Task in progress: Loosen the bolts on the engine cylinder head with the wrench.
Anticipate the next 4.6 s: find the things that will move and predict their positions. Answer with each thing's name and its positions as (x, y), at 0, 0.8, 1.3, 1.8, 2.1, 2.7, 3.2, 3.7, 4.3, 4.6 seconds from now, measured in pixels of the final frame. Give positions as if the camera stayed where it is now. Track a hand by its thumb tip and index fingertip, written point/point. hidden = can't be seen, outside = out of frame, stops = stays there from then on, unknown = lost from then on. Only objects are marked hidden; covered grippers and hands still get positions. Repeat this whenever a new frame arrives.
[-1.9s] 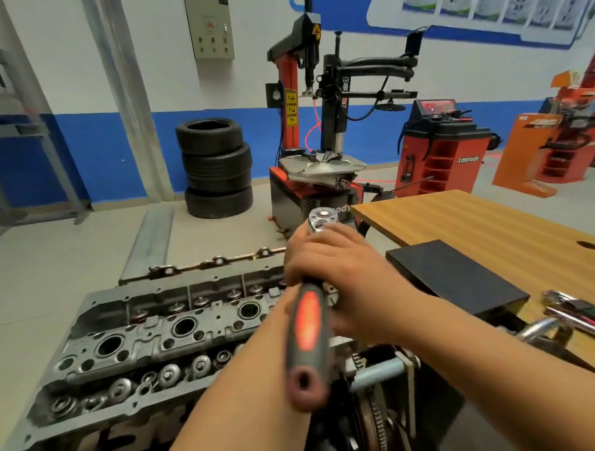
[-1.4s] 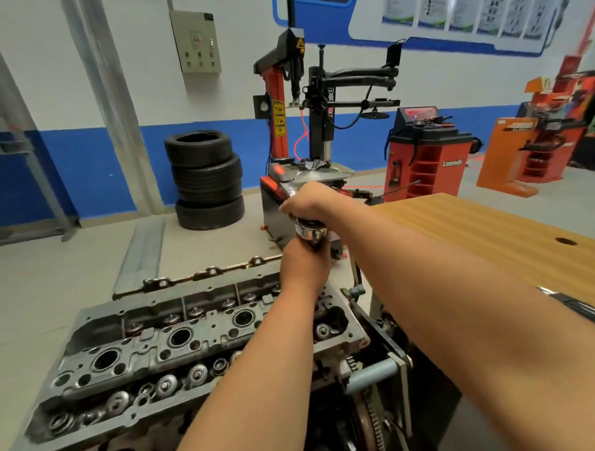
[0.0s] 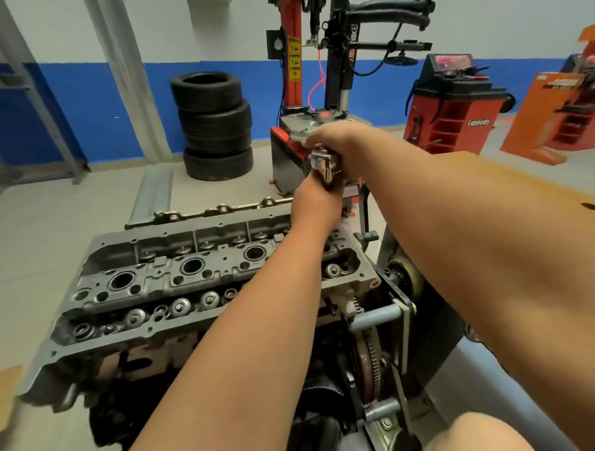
ratchet wrench with red and black handle: (324, 149) (299, 140) (419, 172) (242, 197) (392, 153) (395, 218) (405, 152) (414, 205) (252, 157) (420, 194)
left hand: (341, 176)/(338, 180) (336, 168)/(335, 187) (343, 180)/(345, 188) (313, 186)/(309, 175) (340, 184)/(341, 190) (329, 189)/(331, 202) (336, 188)/(338, 199) (336, 190)/(338, 202) (331, 185)/(333, 199) (338, 189)/(340, 201)
right hand: (305, 142)/(311, 150) (297, 158)/(314, 159) (374, 144)/(355, 163) (300, 181)/(286, 169) (359, 154)/(345, 177) (325, 134)/(315, 139) (447, 157)/(437, 125) (441, 170)/(431, 169) (435, 159)/(444, 120) (507, 157)/(496, 158)

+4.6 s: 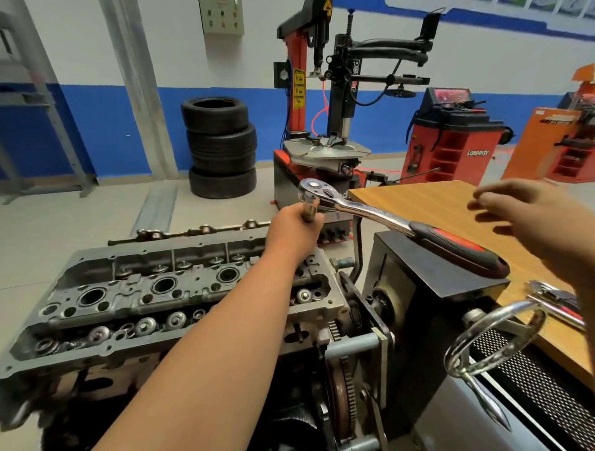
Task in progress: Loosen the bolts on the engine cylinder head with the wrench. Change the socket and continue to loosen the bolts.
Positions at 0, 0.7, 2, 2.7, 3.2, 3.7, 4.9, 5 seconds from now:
ratchet wrench with red and black handle: (395, 223) (278, 168) (350, 249) (434, 218) (504, 314) outside outside (578, 339)
long dark cylinder head bolt: hidden hidden hidden (311, 231) (442, 200) outside outside outside
left hand: (317, 215)/(318, 226) (317, 215)/(314, 215) (311, 224)/(318, 228) (323, 225)/(322, 231) (389, 213)/(396, 224) outside (524, 279)/(515, 224) (466, 251)/(453, 217)
right hand: (473, 192)/(463, 192) (484, 205)/(510, 166) (306, 229)/(311, 220) (379, 165)/(365, 149) (487, 220)/(499, 244) outside outside (535, 248)/(567, 274)

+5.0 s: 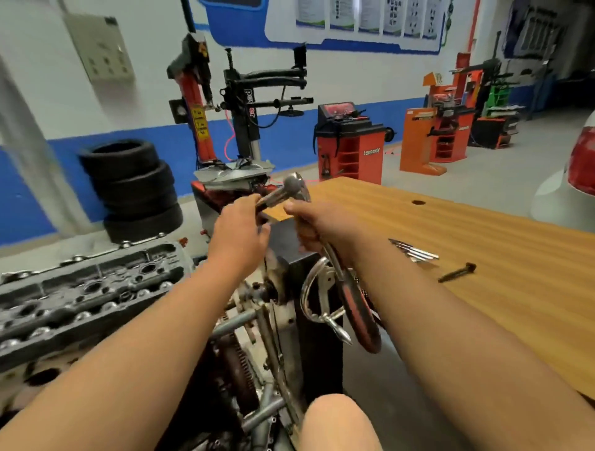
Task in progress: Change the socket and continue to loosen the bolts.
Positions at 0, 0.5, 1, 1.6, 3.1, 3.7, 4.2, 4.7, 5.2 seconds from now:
ratchet wrench with red and black handle: (333, 259) (104, 198) (110, 231) (109, 234) (143, 213) (128, 218) (130, 222) (137, 220) (138, 219)
left hand: (266, 221)/(258, 201) (126, 242)/(122, 254) (127, 267)/(128, 263) (126, 273)/(118, 269) (122, 257)/(120, 257) (119, 253)/(122, 253) (122, 256)/(122, 255) (121, 257)/(120, 256) (117, 256)/(119, 264)
right hand: (285, 207)/(297, 218) (81, 212)/(108, 207) (83, 245)/(112, 231) (83, 260)/(81, 230) (66, 244)/(98, 236) (61, 243)/(91, 238) (64, 235)/(94, 231) (67, 230)/(95, 230) (63, 227)/(93, 229)

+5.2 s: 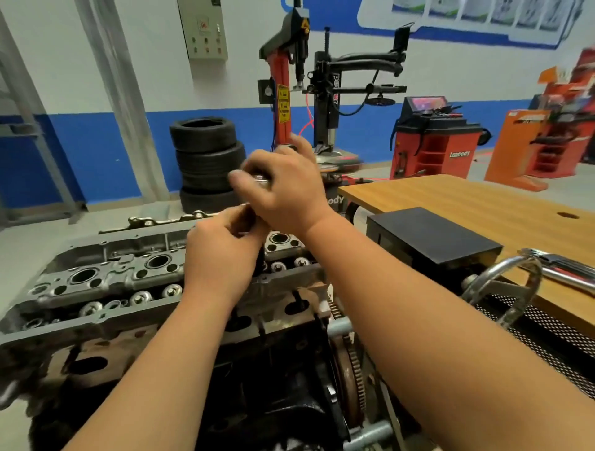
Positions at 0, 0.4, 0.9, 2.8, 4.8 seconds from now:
ratchet wrench with red and black handle: (297, 172) (364, 198) (365, 192) (333, 229) (283, 169)
left hand: (264, 215)/(266, 225) (243, 223)/(247, 236) (240, 226)/(246, 238) (272, 215)/(275, 223) (273, 218)/(267, 226)
right hand: (222, 167)/(245, 177) (215, 182)/(260, 179) (199, 176)/(255, 187) (268, 181)/(245, 193) (286, 150)/(290, 154)

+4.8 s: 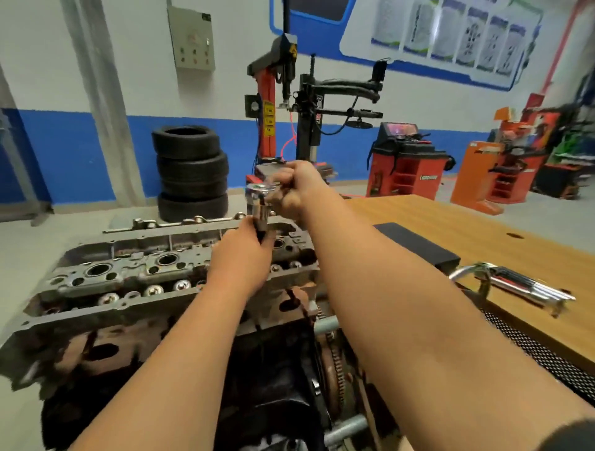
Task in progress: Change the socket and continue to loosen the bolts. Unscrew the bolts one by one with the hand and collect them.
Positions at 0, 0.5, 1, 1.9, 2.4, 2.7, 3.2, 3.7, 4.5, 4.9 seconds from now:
ratchet wrench with red and black handle: (284, 183) (185, 239) (266, 181) (235, 242) (345, 216) (322, 172) (322, 161) (284, 153) outside outside
long dark cylinder head bolt: hidden hidden hidden hidden hidden hidden (260, 249) (258, 244) (575, 313) (594, 325)
right hand: (285, 168)/(291, 172) (160, 212)/(183, 217) (261, 160)/(254, 168) (196, 208)/(218, 220) (285, 177)/(267, 179) (272, 157)/(249, 178) (288, 136)/(254, 156) (276, 156)/(256, 147) outside outside

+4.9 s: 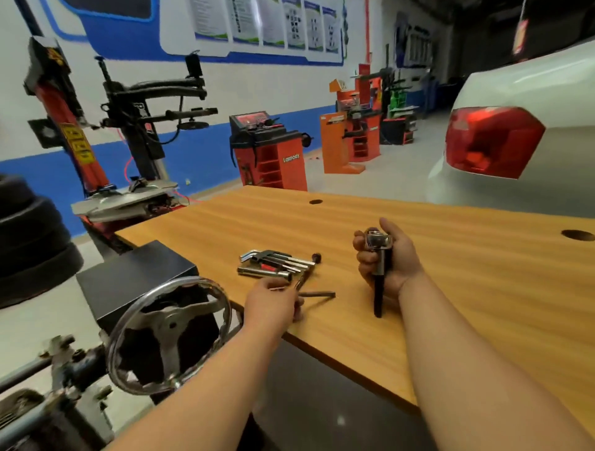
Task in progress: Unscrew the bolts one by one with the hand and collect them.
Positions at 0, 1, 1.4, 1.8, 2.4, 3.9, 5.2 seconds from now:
ratchet wrench with red and black handle: (378, 245) (363, 248) (135, 206) outside outside outside outside
long dark cylinder head bolt: (311, 294) (296, 276) hidden hidden hidden hidden hidden
left hand: (292, 289)/(284, 278) (257, 269)/(258, 270) outside outside outside outside outside
right hand: (374, 219)/(356, 234) (359, 225)/(347, 237) (132, 178)/(101, 197) outside outside outside outside

